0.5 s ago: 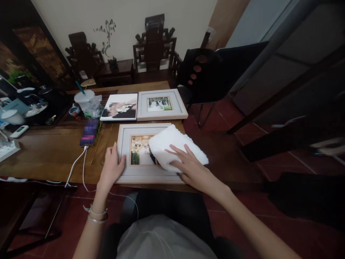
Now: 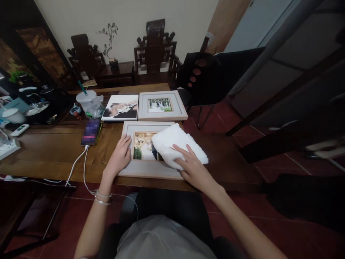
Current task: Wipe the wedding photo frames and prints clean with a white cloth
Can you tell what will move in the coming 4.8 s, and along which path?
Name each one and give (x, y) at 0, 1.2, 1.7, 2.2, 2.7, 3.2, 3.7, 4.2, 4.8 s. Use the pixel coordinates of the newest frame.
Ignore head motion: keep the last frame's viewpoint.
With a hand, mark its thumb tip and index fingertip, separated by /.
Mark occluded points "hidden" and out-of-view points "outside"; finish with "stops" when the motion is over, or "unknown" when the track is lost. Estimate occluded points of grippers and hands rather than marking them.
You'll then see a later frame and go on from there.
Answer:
white cloth: (177, 146) (188, 126) (184, 155) (175, 126) (178, 153) (176, 141) (171, 120) (175, 162) (171, 137)
right hand: (187, 168)/(171, 164) (194, 143)/(178, 140) (193, 174)/(172, 169) (173, 142)/(164, 136) (183, 175)/(167, 168) (175, 161)/(162, 153) (169, 135)/(160, 127) (181, 184)/(161, 176) (172, 156)/(157, 150)

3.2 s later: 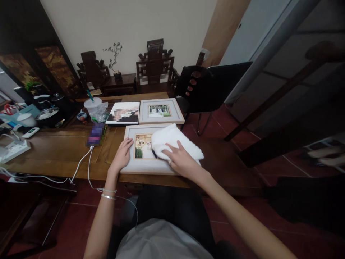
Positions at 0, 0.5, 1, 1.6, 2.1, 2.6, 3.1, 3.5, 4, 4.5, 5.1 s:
white cloth: (175, 144) (170, 124) (173, 161) (169, 140) (168, 137) (170, 157) (147, 132) (166, 155) (153, 154) (163, 133) (176, 124)
left hand: (129, 148)/(135, 142) (130, 149)/(136, 142) (130, 147)/(136, 141) (129, 148)/(136, 142) (130, 148)/(136, 141) (131, 148)/(136, 141) (128, 143)/(130, 134) (132, 145)/(134, 139) (131, 146)/(135, 140) (132, 148)/(138, 142) (127, 150)/(137, 144)
right hand: (173, 160)/(161, 153) (167, 138)/(159, 130) (178, 180)/(159, 173) (170, 156)/(156, 151) (171, 150)/(155, 145) (173, 176)/(154, 171) (138, 146)/(133, 144) (161, 173)/(151, 173) (151, 171)/(142, 173) (164, 145)/(151, 145) (171, 133)/(164, 135)

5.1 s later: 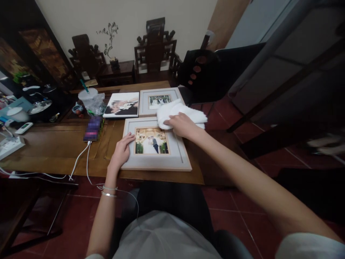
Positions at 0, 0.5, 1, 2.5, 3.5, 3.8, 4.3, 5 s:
white cloth: (179, 116) (185, 133) (189, 147) (173, 118) (171, 126) (176, 155) (170, 120) (171, 120)
right hand: (173, 125)/(165, 127) (189, 146)/(172, 145) (192, 164)/(173, 161) (168, 132)/(160, 125) (171, 140)/(159, 136) (181, 174)/(161, 170) (167, 135)/(156, 129) (168, 134)/(157, 127)

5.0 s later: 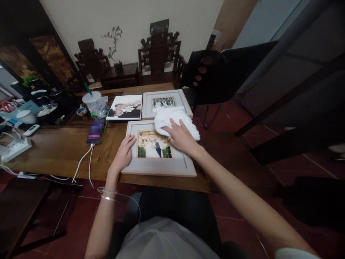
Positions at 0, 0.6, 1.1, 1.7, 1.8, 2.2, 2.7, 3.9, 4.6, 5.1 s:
white cloth: (175, 124) (170, 148) (175, 145) (173, 120) (174, 124) (166, 165) (151, 137) (172, 125) (188, 121) (184, 124)
left hand: (131, 147)/(138, 139) (132, 146)/(138, 138) (132, 145)/(138, 139) (131, 146)/(138, 138) (131, 145)/(138, 138) (131, 144)/(137, 136) (128, 141)/(129, 132) (130, 145)/(140, 138) stops
right hand: (172, 138)/(160, 130) (173, 163)/(154, 157) (176, 164)/(156, 157) (175, 133)/(158, 129) (174, 139)/(158, 136) (171, 183)/(148, 181) (142, 154)/(134, 150) (175, 139)/(159, 136) (190, 133)/(174, 133) (188, 137)/(171, 134)

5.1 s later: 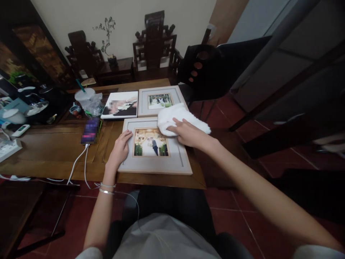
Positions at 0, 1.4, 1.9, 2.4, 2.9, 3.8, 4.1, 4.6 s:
white cloth: (180, 121) (174, 130) (179, 149) (175, 131) (174, 127) (170, 116) (178, 148) (171, 118)
right hand: (184, 134)/(167, 132) (177, 145)/(161, 138) (183, 166)/(163, 160) (175, 147)/(162, 143) (175, 143)/(161, 136) (168, 131)/(157, 126) (177, 166)/(162, 163) (168, 133)/(156, 127)

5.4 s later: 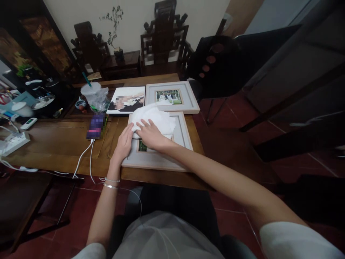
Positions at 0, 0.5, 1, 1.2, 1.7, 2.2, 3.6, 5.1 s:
white cloth: (153, 122) (153, 153) (184, 153) (167, 152) (214, 155) (151, 112) (198, 139) (177, 117)
left hand: (132, 131)/(135, 124) (133, 132)/(137, 126) (134, 136)/(139, 130) (132, 136)/(140, 131) (132, 138)/(140, 133) (134, 136)/(141, 133) (139, 138)/(140, 130) (133, 137)/(140, 130)
right hand: (142, 137)/(136, 134) (149, 170)/(137, 168) (181, 168)/(167, 171) (164, 169)/(151, 170) (206, 170)/(187, 166) (144, 124)/(140, 124) (198, 159)/(180, 155) (174, 131)/(162, 126)

